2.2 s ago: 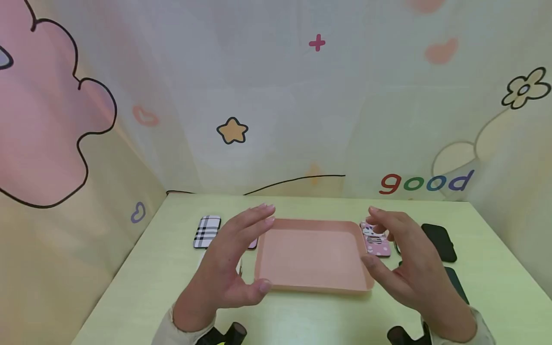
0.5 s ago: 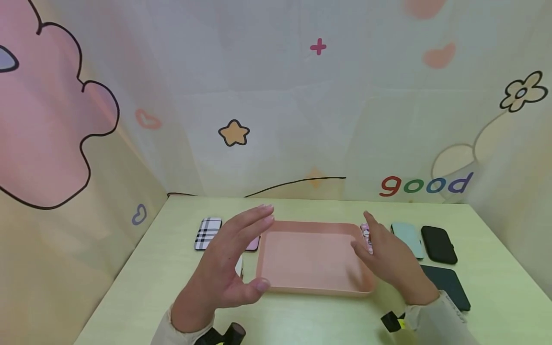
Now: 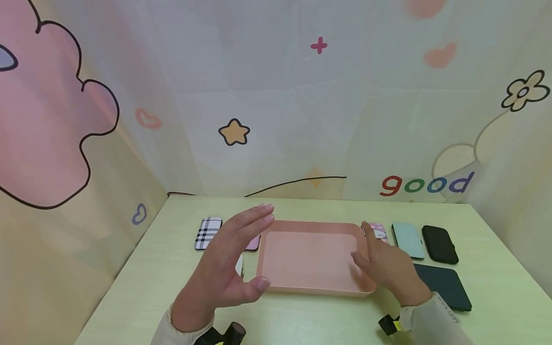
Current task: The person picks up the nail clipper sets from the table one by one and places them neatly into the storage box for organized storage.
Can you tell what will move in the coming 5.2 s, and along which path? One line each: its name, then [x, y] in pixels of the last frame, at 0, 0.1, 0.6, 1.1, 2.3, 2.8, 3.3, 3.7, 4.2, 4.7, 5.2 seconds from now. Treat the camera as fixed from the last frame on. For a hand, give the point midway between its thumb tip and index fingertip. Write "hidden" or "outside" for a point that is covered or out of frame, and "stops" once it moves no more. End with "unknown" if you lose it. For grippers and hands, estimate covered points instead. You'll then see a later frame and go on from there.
left hand: [273, 244] [274, 244] [274, 244] [274, 244] [258, 235] [248, 247] [235, 259] [233, 266] stops
right hand: [354, 235] [354, 237] [353, 244] [356, 246] stops

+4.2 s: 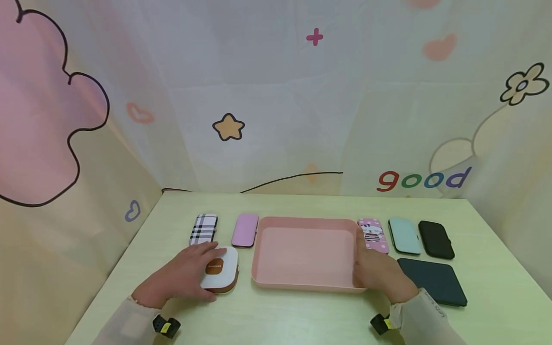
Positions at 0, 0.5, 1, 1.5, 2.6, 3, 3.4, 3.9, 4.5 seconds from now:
white and brown square nail clipper case: [219, 269] [219, 269] [220, 267] [226, 259] [252, 243] [266, 240] [277, 238] [284, 238] [284, 242]
left hand: [227, 267] [227, 266] [228, 265] [233, 257] [258, 244] [270, 242] [280, 239] [287, 238] [288, 241]

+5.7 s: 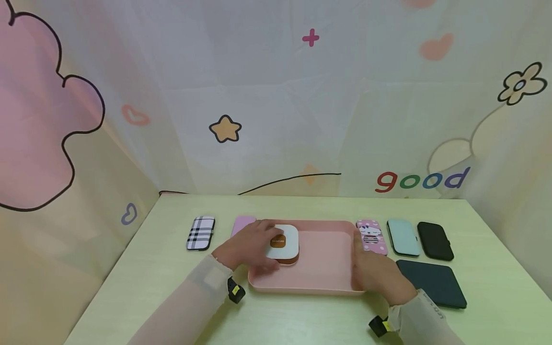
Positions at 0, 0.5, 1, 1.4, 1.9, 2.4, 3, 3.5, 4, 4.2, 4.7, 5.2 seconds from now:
plain lilac-pink nail clipper case: [242, 223] [242, 223] [242, 223] [242, 223] [242, 223] [242, 223] [242, 223] [251, 233] [251, 237] stops
left hand: [283, 244] [283, 244] [281, 243] [271, 234] [255, 224] [254, 229] [258, 230] [259, 234] stops

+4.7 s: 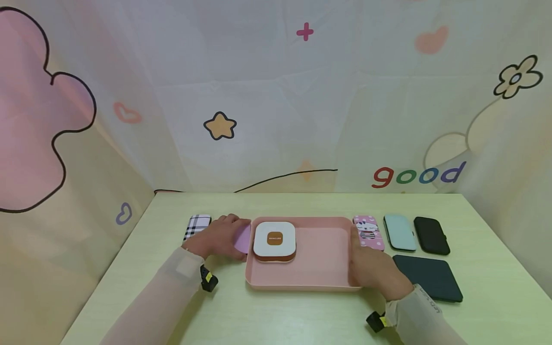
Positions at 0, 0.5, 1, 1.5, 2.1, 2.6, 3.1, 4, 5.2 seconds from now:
plain lilac-pink nail clipper case: [242, 239] [242, 239] [239, 236] [239, 226] [268, 226] [282, 224] [294, 227] [326, 238] [343, 249]
left hand: [254, 235] [252, 235] [249, 231] [248, 222] [275, 222] [288, 220] [300, 223] [327, 233] [342, 248]

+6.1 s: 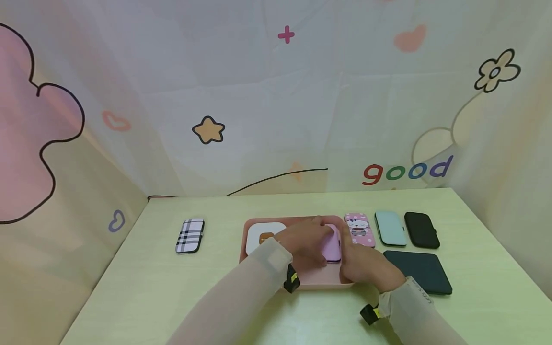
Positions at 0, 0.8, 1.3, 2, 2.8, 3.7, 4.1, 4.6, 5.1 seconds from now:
left hand: [327, 246] [328, 245] [329, 241] [312, 225] [288, 212] [256, 213] [245, 216] [227, 220] [212, 226]

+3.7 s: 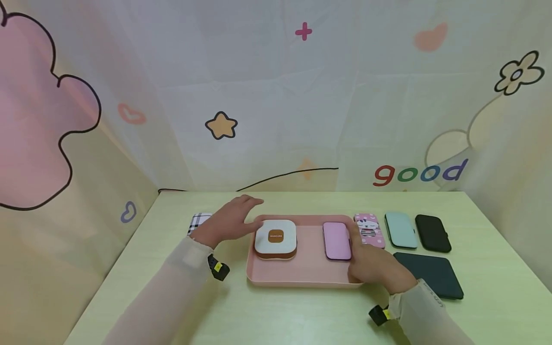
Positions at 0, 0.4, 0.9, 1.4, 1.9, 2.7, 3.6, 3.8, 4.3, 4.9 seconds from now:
black and white plaid nail clipper case: [199, 222] [199, 222] [199, 222] [199, 222] [202, 227] [204, 233] [206, 235] [208, 233] [223, 229] [242, 227]
left hand: [265, 210] [254, 213] [236, 216] [221, 222] [217, 225] [217, 230] [220, 232] [222, 230] [236, 227] [252, 224]

